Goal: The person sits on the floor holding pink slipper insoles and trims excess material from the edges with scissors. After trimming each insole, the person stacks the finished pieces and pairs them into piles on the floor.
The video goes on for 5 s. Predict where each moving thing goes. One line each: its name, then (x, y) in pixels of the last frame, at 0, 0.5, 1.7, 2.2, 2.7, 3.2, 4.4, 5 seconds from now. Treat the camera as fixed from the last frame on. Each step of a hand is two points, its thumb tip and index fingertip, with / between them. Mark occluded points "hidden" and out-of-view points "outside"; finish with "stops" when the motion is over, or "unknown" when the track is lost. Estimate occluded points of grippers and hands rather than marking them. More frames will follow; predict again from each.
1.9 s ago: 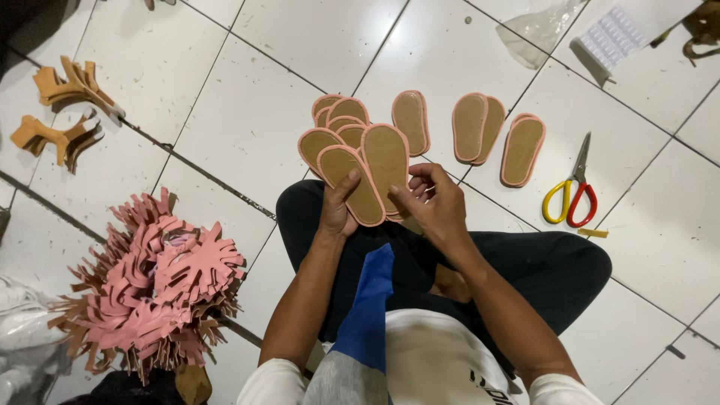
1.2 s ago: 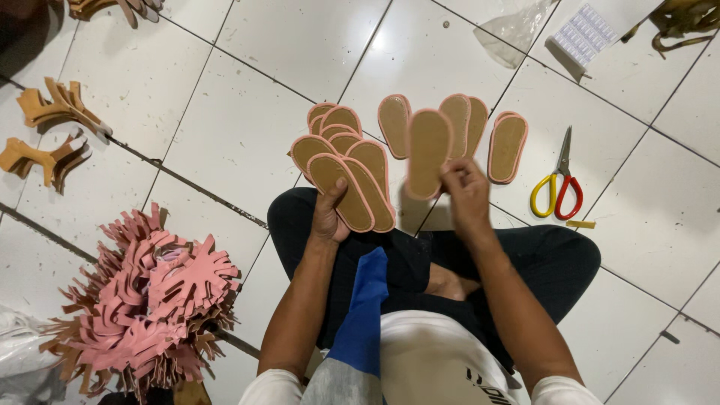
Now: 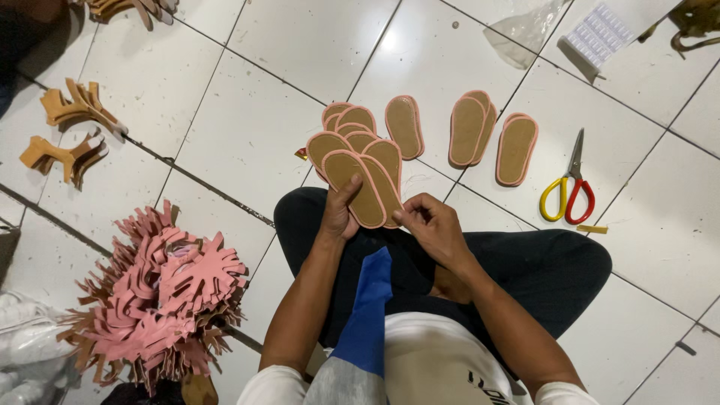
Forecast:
bunch of pink-edged tan insoles: (356, 180) (353, 179) (341, 164) (342, 163) (354, 173) (306, 176) (294, 174) (306, 184)
pink-edged tan insole: (380, 189) (419, 164) (408, 121) stops
pink-edged tan insole: hidden hidden hidden hidden (416, 178) (398, 170) (351, 147) (351, 147)
left hand: (356, 178)/(363, 162) (353, 176)/(358, 157) (366, 183)/(368, 159) (369, 185)/(370, 161) (368, 188)/(364, 159) (319, 191)/(314, 163) (302, 176)/(309, 155) (310, 187)/(319, 161)
right hand: (398, 215)/(404, 215) (434, 191)/(432, 187) (408, 193)/(408, 195) (411, 191)/(408, 178) (431, 197)/(430, 189) (410, 177)/(412, 169) (379, 171)/(380, 156) (337, 187)/(344, 181)

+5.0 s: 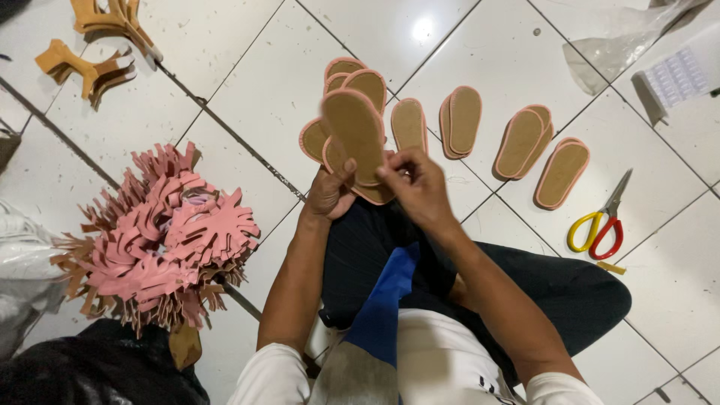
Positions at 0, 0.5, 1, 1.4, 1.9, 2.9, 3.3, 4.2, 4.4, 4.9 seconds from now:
bunch of pink-edged tan insoles: (347, 158) (350, 158) (338, 150) (351, 146) (353, 142) (364, 148) (421, 168) (412, 155) (386, 141) (399, 143)
pink-edged tan insole: hidden hidden (333, 149) (350, 150) (421, 108) (527, 163) (560, 171) stops
pink-edged tan insole: hidden hidden hidden hidden (354, 148) (365, 157) (419, 179) (422, 189) (443, 178) (463, 117)
pink-edged tan insole: hidden hidden hidden hidden hidden hidden hidden hidden (393, 144) (412, 153)
left hand: (352, 162)/(364, 137) (326, 137)/(372, 132) (296, 142)/(368, 127) (325, 135)/(371, 133) (319, 133)/(369, 125) (368, 156)/(371, 127) (398, 155)/(428, 146) (389, 161)/(405, 141) (366, 147)/(380, 127) (387, 150)/(394, 130)
right hand: (379, 169)/(387, 164) (419, 160)/(421, 158) (427, 162)/(429, 151) (395, 181)/(391, 172) (430, 148)/(427, 151) (520, 185)/(519, 181) (511, 192)/(512, 181) (430, 206)/(428, 202) (453, 193)/(450, 187) (444, 158)/(438, 154)

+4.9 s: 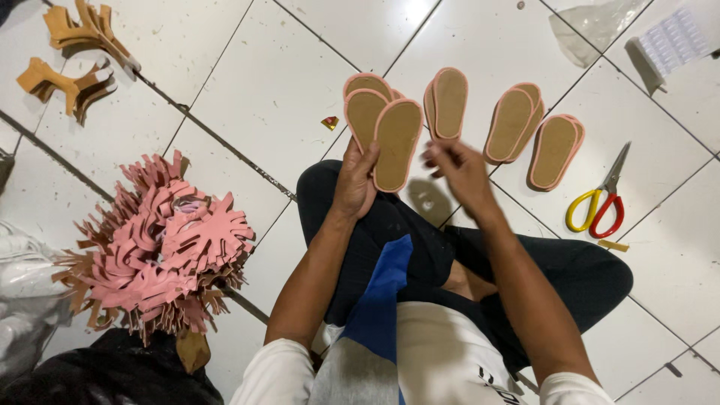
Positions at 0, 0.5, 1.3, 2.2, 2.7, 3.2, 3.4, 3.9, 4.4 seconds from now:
bunch of pink-edged tan insoles: (385, 135) (373, 127) (389, 130) (383, 122) (396, 126) hidden hidden hidden hidden
stack of pink-edged tan insoles: (556, 152) (556, 152) (556, 152) (556, 152) (556, 152) (556, 152) (553, 151) (564, 164) (468, 201)
pink-edged tan insole: (396, 145) (402, 150) (504, 122) (504, 122) (504, 122) (504, 122) (504, 122) (504, 122) hidden
pink-edged tan insole: hidden (372, 128) (398, 145) (484, 119) (445, 112) stops
left hand: (373, 143)/(380, 122) (357, 137)/(381, 120) (378, 144)/(384, 123) (381, 148)/(384, 118) (385, 147)/(398, 130) (402, 161)/(412, 145) (401, 160)/(410, 145) (402, 161)/(409, 148) (443, 193)/(474, 180)
right hand: (432, 146)/(427, 142) (414, 173)/(414, 164) (479, 148)/(479, 139) (488, 141)/(488, 130) (420, 161)/(415, 153) (514, 163)/(514, 162) (541, 155)/(570, 155) (547, 164)/(571, 163) (474, 224)/(489, 201)

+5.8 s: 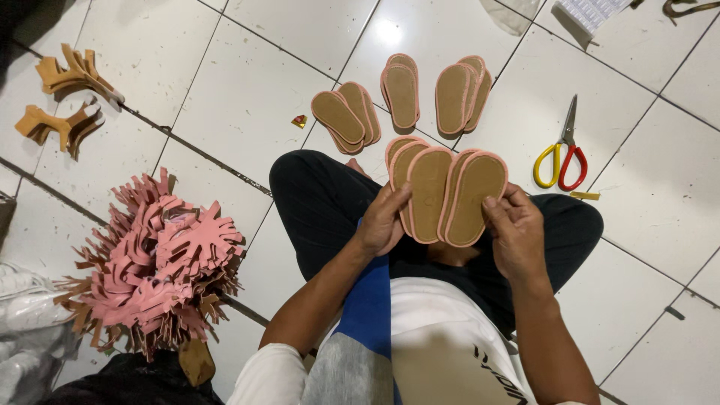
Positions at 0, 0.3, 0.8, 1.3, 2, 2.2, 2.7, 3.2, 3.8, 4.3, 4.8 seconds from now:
stack of pink-edged tan insoles: (448, 194) (440, 198) (440, 193) (449, 226) (453, 205) (449, 197) (436, 183) (468, 169) (405, 127) (268, 122) (272, 130)
left hand: (406, 185)/(426, 172) (394, 183)/(423, 175) (402, 182)/(416, 170) (438, 240)/(440, 182) (413, 194)/(420, 176) (413, 186)/(422, 175) (430, 181)/(430, 156) (453, 195)/(440, 147) (401, 137)/(399, 122) (269, 113)/(264, 120) (274, 134)/(256, 141)
right hand: (488, 199)/(487, 190) (467, 202)/(467, 190) (481, 199)/(484, 184) (470, 203)/(455, 200) (505, 184)/(517, 163) (486, 188)/(502, 171) (466, 191)/(484, 169) (458, 184)/(472, 159) (419, 158)/(425, 134) (350, 133)/(376, 96) (340, 138)/(363, 119)

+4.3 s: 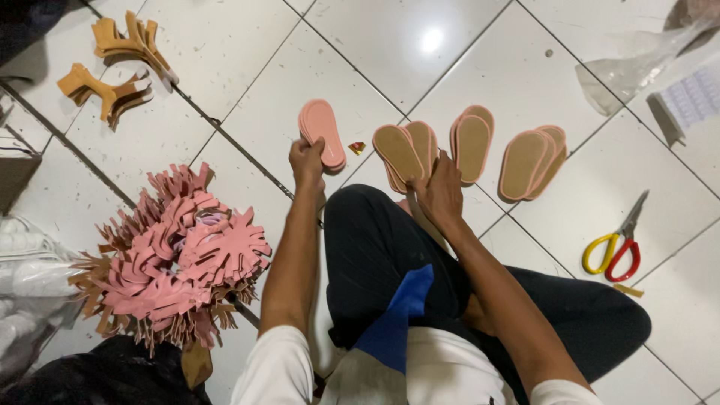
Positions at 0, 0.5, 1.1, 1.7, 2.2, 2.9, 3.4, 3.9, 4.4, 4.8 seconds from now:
stack of pink-edged tan insoles: (405, 155) (401, 155) (429, 189) (470, 216) (477, 218) (479, 232) (481, 236) (477, 239) (491, 239) (487, 232)
left hand: (323, 125)/(315, 128) (324, 146)/(302, 147) (412, 168)/(442, 156) (441, 211)/(453, 194) (431, 203)/(459, 198) (460, 227)/(471, 204) (459, 223)/(473, 207) (445, 212)/(466, 198) (451, 219)/(465, 202) (450, 212)/(468, 194)
right hand: (405, 167)/(441, 135) (393, 169)/(419, 153) (426, 213)/(447, 170) (508, 233)/(508, 226) (510, 229)/(513, 221) (510, 244)/(509, 236) (520, 252)/(516, 240) (503, 252)/(499, 242) (533, 250)/(529, 240) (528, 233)/(524, 225)

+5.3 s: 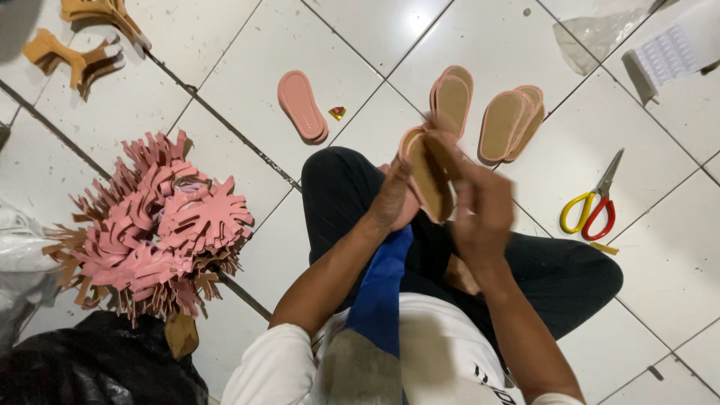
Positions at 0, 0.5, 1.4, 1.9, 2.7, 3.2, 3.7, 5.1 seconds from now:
stack of pink-edged tan insoles: (303, 107) (303, 107) (356, 85) (386, 80) (352, 71) stops
stack of pink-edged tan insoles: (429, 172) (427, 121) (404, 105) (388, 81) (352, 77) stops
stack of pink-edged tan insoles: (510, 124) (510, 124) (510, 124) (510, 124) (510, 120) (519, 117) (483, 152) (472, 179)
left hand: (405, 155)/(428, 126) (432, 143)/(404, 76) (363, 83)/(353, 67) (399, 107)/(391, 59) (351, 69)/(331, 46) (428, 155)/(424, 133) (462, 148)/(475, 134) (447, 170)/(464, 170)
right hand: (457, 184)/(473, 167) (419, 139)/(424, 115) (406, 108)/(417, 92) (384, 99)/(397, 53) (501, 134)/(517, 125) (491, 131)/(524, 127) (472, 171)/(503, 146) (499, 181)/(502, 174)

